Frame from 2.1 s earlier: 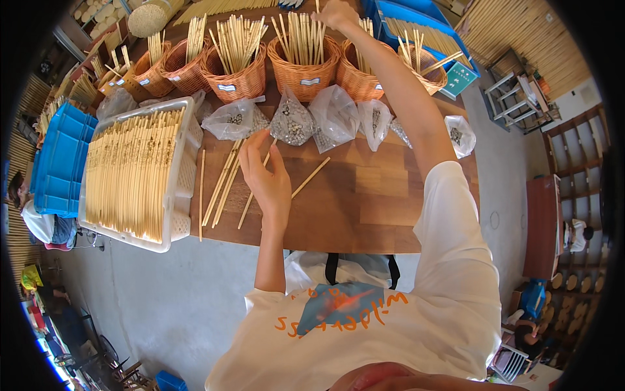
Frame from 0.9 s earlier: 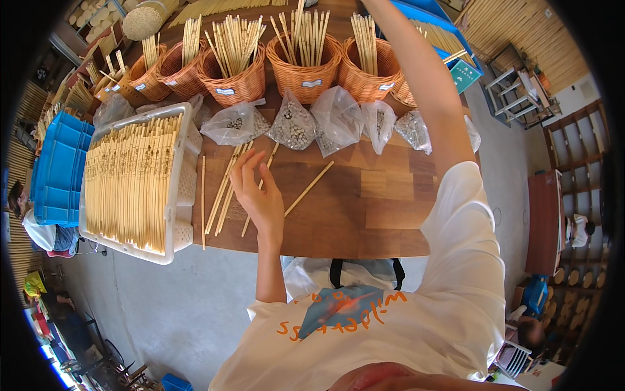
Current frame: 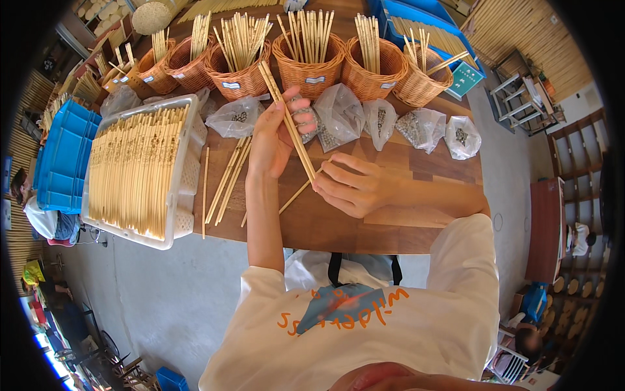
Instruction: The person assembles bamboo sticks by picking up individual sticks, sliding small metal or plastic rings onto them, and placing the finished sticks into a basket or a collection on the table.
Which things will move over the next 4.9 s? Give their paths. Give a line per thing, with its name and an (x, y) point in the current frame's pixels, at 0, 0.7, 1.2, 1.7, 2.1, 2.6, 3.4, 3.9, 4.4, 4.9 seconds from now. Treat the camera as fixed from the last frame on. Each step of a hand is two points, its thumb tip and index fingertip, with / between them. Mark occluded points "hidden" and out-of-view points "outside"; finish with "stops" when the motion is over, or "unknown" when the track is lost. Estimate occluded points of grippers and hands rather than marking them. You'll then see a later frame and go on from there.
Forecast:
pair of bamboo sticks: (288, 123) (296, 127) (307, 126) (338, 32) (325, 32) hidden hidden hidden hidden hidden
pair of bamboo sticks: hidden hidden hidden hidden hidden hidden (302, 39) (296, 41) (309, 33) (315, 119)
left hand: (276, 100)/(295, 92) (301, 125)/(316, 116) (311, 128)/(324, 122) (268, 122)/(262, 109) (266, 126)/(264, 117) (268, 128)/(267, 119) (264, 131)/(265, 124) (267, 129)/(269, 123) (290, 114)/(296, 108) (307, 96)/(319, 87)
right hand: (324, 185)/(323, 181) (313, 71)/(296, 60) (303, 94)/(299, 97) outside/(346, 4) (315, 12)/(326, 14) (302, 18)/(299, 8) (294, 21)/(297, 11) (280, 19)/(282, 12) (307, 12)/(309, 12) (325, 170)/(318, 162)

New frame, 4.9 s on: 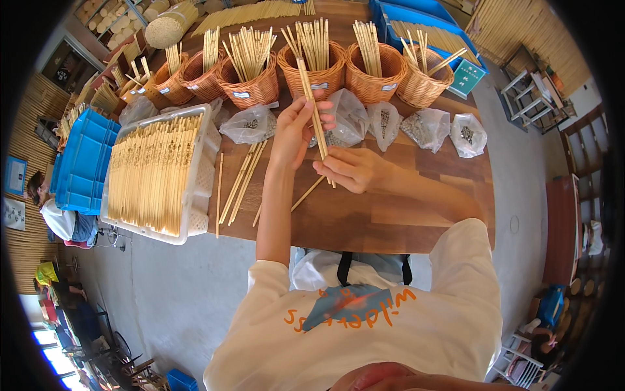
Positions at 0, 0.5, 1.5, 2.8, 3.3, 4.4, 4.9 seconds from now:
bamboo stick: (259, 211) (259, 211) (259, 211) (269, 196) (286, 184) (318, 173) (335, 167)
left hand: (309, 101)/(320, 92) (316, 125)/(322, 114) (267, 154)/(265, 141) (268, 178)/(263, 178) (284, 172)/(279, 174) (302, 179)/(298, 180) (311, 183)/(306, 185)
right hand: (328, 170)/(320, 162) (317, 91)/(309, 60) (327, 15)/(328, 17) (299, 114)/(300, 114) (309, 116)/(311, 110) (330, 144)/(332, 142) (331, 147)/(328, 143)

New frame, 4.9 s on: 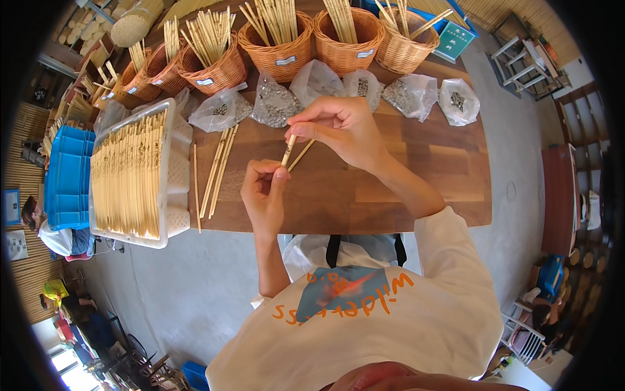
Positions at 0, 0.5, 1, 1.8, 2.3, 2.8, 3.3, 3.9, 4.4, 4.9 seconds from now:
bamboo stick: (283, 164) (270, 173) (265, 164) (248, 171) (244, 134) (237, 116) (251, 150) (262, 157) (259, 167) (260, 170)
left hand: (282, 169)/(277, 171) (274, 169)/(268, 169) (264, 163)/(262, 162) (248, 168)/(246, 168) (266, 115)/(251, 115) (258, 100)/(249, 106) (254, 136)/(260, 136) (266, 148)/(270, 145) (265, 154)/(267, 148) (267, 157)/(268, 150)
right hand: (295, 129)/(293, 125) (298, 129)/(293, 122) (301, 92)/(297, 85) (266, 89)/(271, 84) (278, 90)/(273, 85) (283, 90)/(280, 85) (276, 93)/(276, 92) (286, 103)/(276, 101) (287, 116)/(281, 115) (285, 124)/(282, 124)

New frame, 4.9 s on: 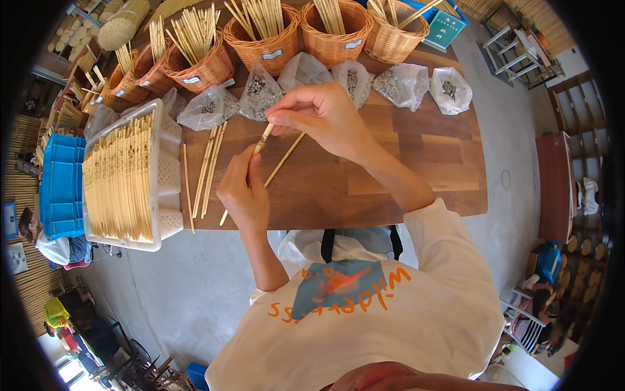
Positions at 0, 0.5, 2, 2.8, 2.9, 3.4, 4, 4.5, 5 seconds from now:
bamboo stick: hidden hidden (203, 178) (194, 172) (202, 166) (219, 179) (238, 193) (251, 165) (259, 164)
left hand: (255, 153)/(257, 146) (261, 164)/(263, 155) (212, 157)/(206, 152) (202, 151)/(198, 146) (205, 155)/(204, 147) (241, 142)/(241, 139) (251, 171)/(245, 171) (261, 152)/(257, 150) (272, 153)/(267, 150)
right hand: (272, 118)/(270, 119) (256, 163)/(257, 161) (261, 86)/(263, 85) (257, 126)/(259, 120) (258, 119)/(262, 115) (263, 177)/(266, 170) (265, 171)/(267, 162) (285, 133)/(290, 125) (302, 131)/(300, 123)

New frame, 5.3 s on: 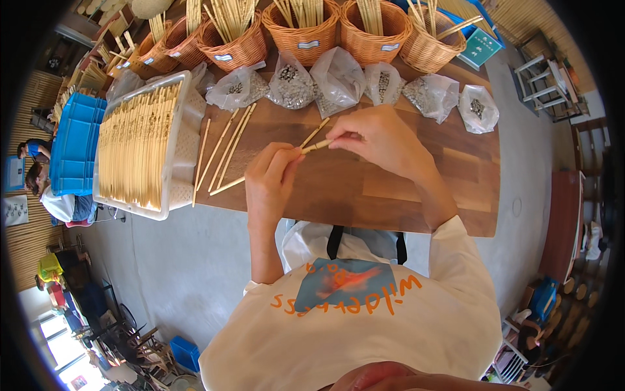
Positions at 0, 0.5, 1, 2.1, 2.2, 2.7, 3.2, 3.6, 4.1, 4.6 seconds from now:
bamboo stick: (271, 164) (261, 167) (261, 168) (229, 86) (229, 85) (228, 82) (235, 80) (240, 98) (271, 166) (274, 170)
left hand: (298, 156)/(294, 153) (281, 153)/(275, 149) (280, 154)/(274, 149) (265, 76)/(254, 73) (265, 74)/(254, 71) (264, 69)/(251, 69) (267, 66)/(259, 65) (269, 77)/(262, 67) (293, 144)/(285, 137) (286, 145)/(291, 145)
right hand: (336, 145)/(334, 135) (307, 141)/(299, 128) (309, 140)/(304, 129) (308, 68)/(312, 67) (310, 66)/(313, 65) (314, 60)/(315, 62) (313, 69)/(314, 68) (381, 37)/(383, 30) (373, 42)/(380, 36) (373, 40)/(380, 35)

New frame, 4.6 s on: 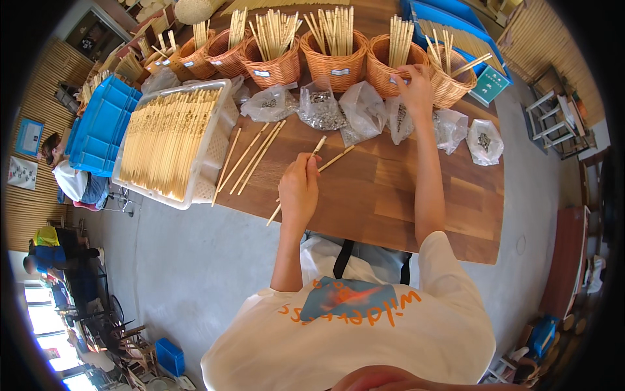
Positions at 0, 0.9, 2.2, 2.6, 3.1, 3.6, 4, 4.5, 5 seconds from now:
bamboo stick: (297, 180) (291, 165) (407, 36) (402, 44) hidden hidden hidden hidden hidden
left hand: (311, 158)/(314, 159) (307, 145)/(310, 147) (301, 169)/(300, 158) (297, 174)/(299, 164) (298, 174)/(300, 167) (300, 174)/(302, 169) (311, 176)/(309, 167) (316, 178)/(315, 168) (303, 179)/(305, 170)
right hand: (394, 74)/(401, 70) (324, 116)/(318, 109) (404, 14)/(413, 25) (395, 18)/(403, 30) (396, 27)/(407, 39) (396, 28)/(407, 40) (395, 32)/(411, 37) (401, 23)/(404, 28) (410, 26)/(404, 15)

